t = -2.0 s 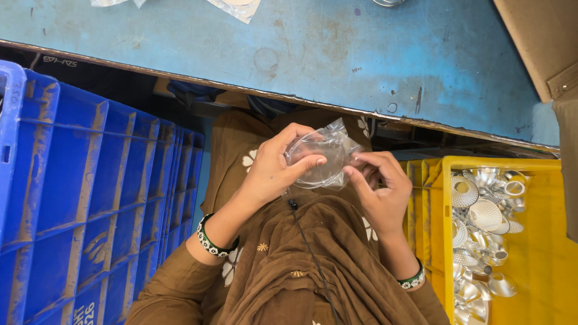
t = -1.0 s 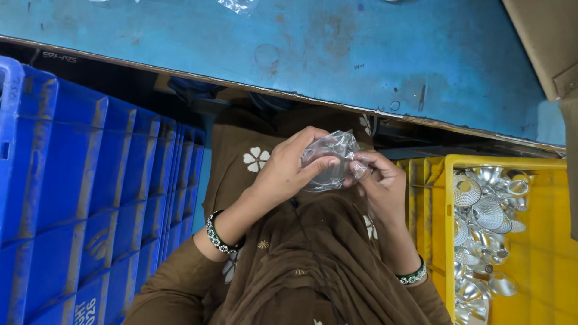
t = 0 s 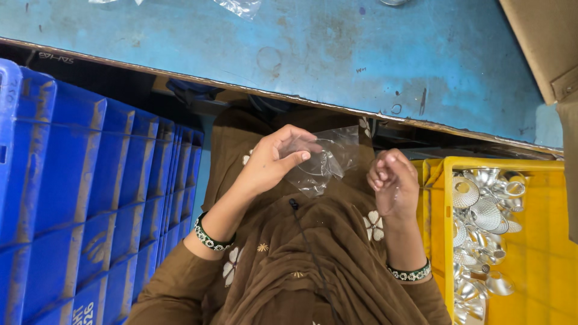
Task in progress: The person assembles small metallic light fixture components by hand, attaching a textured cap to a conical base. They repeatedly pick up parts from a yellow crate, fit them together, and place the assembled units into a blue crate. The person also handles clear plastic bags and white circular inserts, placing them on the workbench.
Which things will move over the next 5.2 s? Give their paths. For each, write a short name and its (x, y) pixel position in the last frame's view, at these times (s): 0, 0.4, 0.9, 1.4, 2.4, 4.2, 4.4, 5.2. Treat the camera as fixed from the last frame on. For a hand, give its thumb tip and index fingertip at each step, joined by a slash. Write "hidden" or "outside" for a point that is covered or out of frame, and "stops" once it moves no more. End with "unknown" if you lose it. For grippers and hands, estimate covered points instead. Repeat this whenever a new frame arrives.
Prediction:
clear plastic bag with disc: (323, 159) (325, 163) (326, 167) (327, 166) (349, 121) (375, 40) stops
clear round disc: (388, 183) (377, 186) (378, 188) (383, 187) (400, 180) hidden hidden hidden
left hand: (308, 155)/(313, 139) (310, 157)/(317, 141) (312, 158)/(319, 142) (312, 160)/(320, 144) (332, 112)/(341, 88) outside outside outside
right hand: (392, 157)/(386, 167) (365, 163)/(362, 165) (366, 169)/(363, 162) (376, 166)/(372, 160) (426, 146)/(395, 147) outside outside outside

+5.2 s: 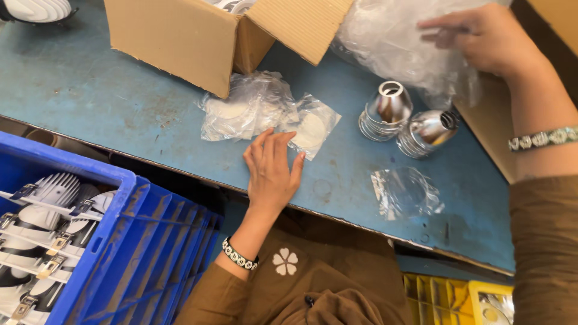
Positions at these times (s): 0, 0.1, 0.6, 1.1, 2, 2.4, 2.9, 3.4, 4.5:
small clear plastic bag: (312, 125) (312, 125) (312, 125) (320, 123) (395, 276) (377, 279) (308, 245) (266, 246) hidden
clear round disc: (311, 128) (311, 128) (311, 128) (314, 125) (372, 256) (361, 263) (421, 179) (402, 181) (403, 183)
left hand: (302, 154)/(292, 132) (302, 156)/(290, 134) (331, 148)/(300, 106) (320, 142)/(292, 98) (367, 257)/(372, 221) (362, 271)/(369, 239) (288, 221)/(301, 221) (260, 216)/(257, 228) (224, 127)/(211, 116)
right hand: (445, 36)/(427, 26) (488, 26)/(465, 15) (421, 211)/(415, 203) (442, 217)/(438, 209) (428, 262)/(422, 252) (391, 269)/(387, 258) (448, 198)/(446, 192) (403, 198)/(427, 173) (445, 209)/(456, 199)

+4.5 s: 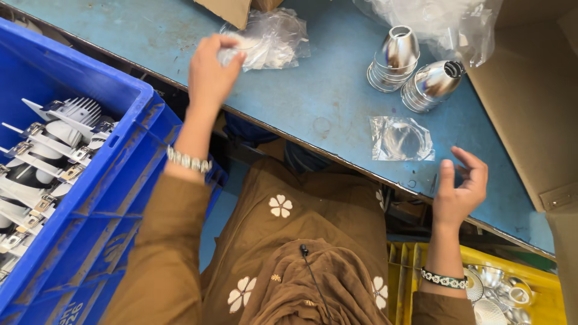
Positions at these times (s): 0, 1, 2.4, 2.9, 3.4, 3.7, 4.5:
small clear plastic bag: hidden hidden (333, 199) (338, 196) (332, 196) (324, 187) hidden
pile of bagged discs: (268, 41) (314, 63) (310, 70) stops
clear round disc: hidden hidden (370, 194) (372, 189) (370, 194) (377, 195) (422, 143)
left hand: (244, 53)/(233, 39) (320, 85)/(313, 49) (355, 200)/(353, 193) (355, 194)/(349, 191) (356, 199)/(352, 194) (345, 187)/(343, 184) (317, 115)/(291, 79)
right hand: (446, 159)/(459, 151) (464, 172)/(470, 166) (405, 210)/(408, 203) (402, 207)/(402, 209) (400, 210)/(395, 199) (404, 208)/(403, 202) (446, 166)/(446, 164)

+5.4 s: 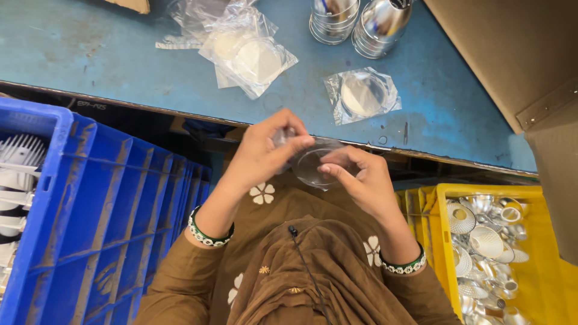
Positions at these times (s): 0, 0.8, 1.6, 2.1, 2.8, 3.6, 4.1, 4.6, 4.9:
small clear plastic bag: (316, 163) (339, 169) (326, 164) (325, 175) (219, 149) (254, 155) (275, 158) (280, 167) (276, 184)
clear round disc: (317, 166) (339, 169) (323, 166) (327, 176) (368, 87) stops
small clear plastic bag: (262, 63) (262, 63) (262, 63) (262, 63) (262, 63) (274, 50) (297, 107) (309, 175) (318, 177)
clear round disc: (258, 61) (258, 61) (258, 61) (258, 61) (258, 61) (271, 49) (297, 105) (307, 179) (309, 179)
left hand: (309, 140)/(301, 137) (312, 151)/(308, 138) (307, 168)/(303, 168) (310, 174)/(309, 172) (215, 143)/(200, 140) (268, 65)/(243, 38) (274, 121)/(274, 120) (292, 169)/(288, 155) (294, 168)/(295, 168)
right hand: (325, 165)/(324, 158) (347, 183)/(347, 178) (347, 169)/(353, 166) (357, 172)/(351, 165) (389, 104)/(391, 102) (413, 115)/(411, 111) (322, 165)/(317, 140) (323, 181)/(320, 177) (330, 184)/(327, 178)

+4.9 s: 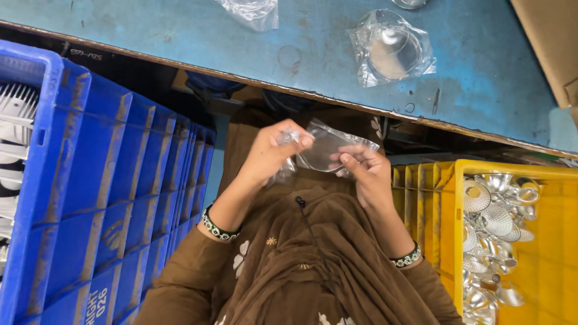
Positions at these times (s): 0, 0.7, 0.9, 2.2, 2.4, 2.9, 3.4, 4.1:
small clear plastic bag: (285, 153) (289, 151) (289, 153) (293, 162) (294, 161) (217, 118) hidden hidden
small clear plastic bag: (334, 149) (336, 143) (335, 147) (337, 150) (335, 151) (257, 114) (245, 124) (244, 126)
clear round disc: (323, 151) (329, 144) (329, 149) (333, 152) (333, 153) (417, 104) (396, 40) (388, 33)
left hand: (307, 138)/(307, 137) (304, 132)/(302, 131) (303, 134)/(302, 132) (315, 145)/(313, 143) (315, 147)/(313, 146) (223, 98)/(216, 103) (221, 98)/(210, 95) (223, 101)/(213, 98)
right hand: (344, 156)/(341, 149) (368, 155)/(368, 147) (365, 157)/(364, 148) (361, 162)/(368, 160) (354, 163)/(358, 159) (428, 90)/(427, 89) (428, 32)/(435, 27) (404, 66)/outside

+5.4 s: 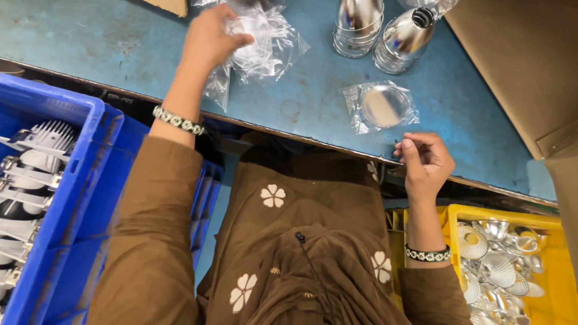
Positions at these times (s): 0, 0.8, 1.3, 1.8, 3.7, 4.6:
pile of bagged discs: (257, 41) (234, 51) stops
small clear plastic bag: (217, 83) (297, 206) (293, 201) (292, 201) hidden (296, 215)
clear round disc: hidden (337, 182) (332, 177) (331, 189) (380, 105) (380, 105)
clear plastic bag with disc: hidden (298, 71) (298, 71) (298, 71) hidden (320, 189)
left hand: (250, 39)/(233, 18) (319, 187)/(317, 183) (313, 185)/(310, 181) (312, 190)/(311, 186) unknown
right hand: (405, 140)/(407, 137) (366, 187)/(367, 184) (368, 194)/(363, 195) (354, 197)/(349, 190) (384, 163)/(387, 160) (340, 199)/(345, 194)

